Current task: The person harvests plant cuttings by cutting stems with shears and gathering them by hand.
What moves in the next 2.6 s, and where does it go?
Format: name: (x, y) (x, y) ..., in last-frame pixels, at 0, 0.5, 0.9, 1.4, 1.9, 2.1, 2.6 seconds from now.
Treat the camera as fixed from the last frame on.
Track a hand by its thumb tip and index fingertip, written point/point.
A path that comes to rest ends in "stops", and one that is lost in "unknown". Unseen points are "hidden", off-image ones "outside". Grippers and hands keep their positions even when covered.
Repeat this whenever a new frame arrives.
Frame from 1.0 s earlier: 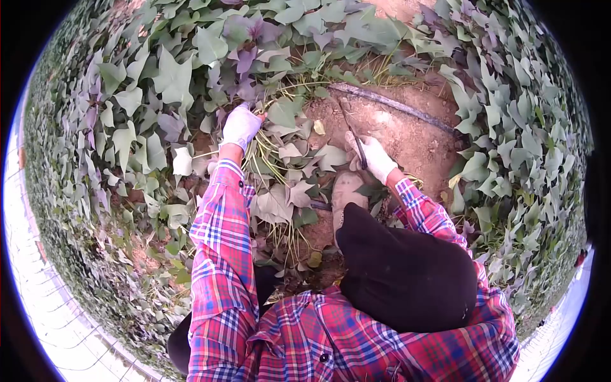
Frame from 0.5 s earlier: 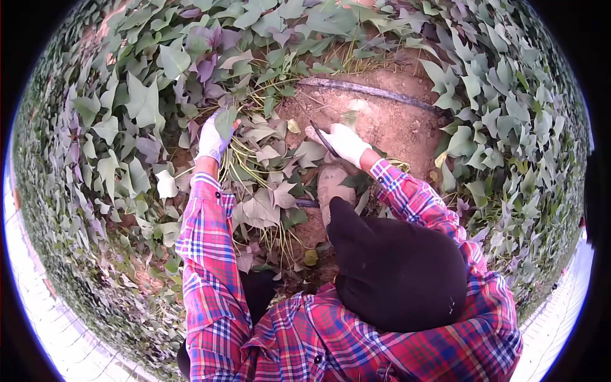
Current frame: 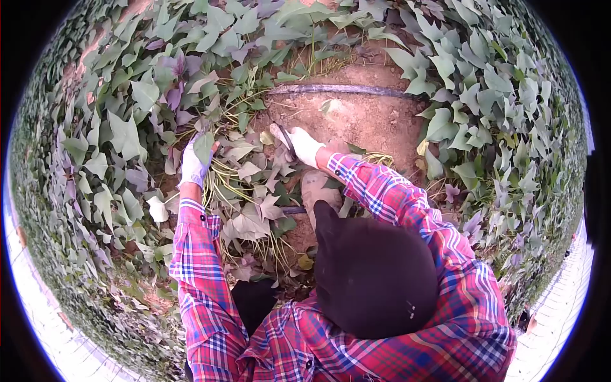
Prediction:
dark metal shears: (286, 140) (283, 140) (277, 133) (291, 145) (306, 138) stops
bunch of leafy cuttings: (225, 174) (224, 172) (224, 172) (225, 173) (224, 186) (227, 192) (240, 192)
left hand: (219, 144)/(208, 136) (199, 135)/(206, 130) (199, 134)/(207, 135) (199, 132)/(208, 132) (212, 169)/(204, 153) (217, 175)/(208, 162) (232, 182)/(219, 168)
right hand: (273, 128)/(281, 147) (280, 134)/(295, 142) (276, 130)/(292, 139) (292, 148)/(305, 152) (317, 138)/(321, 136) (298, 101)/(297, 90) (299, 93)/(298, 92)

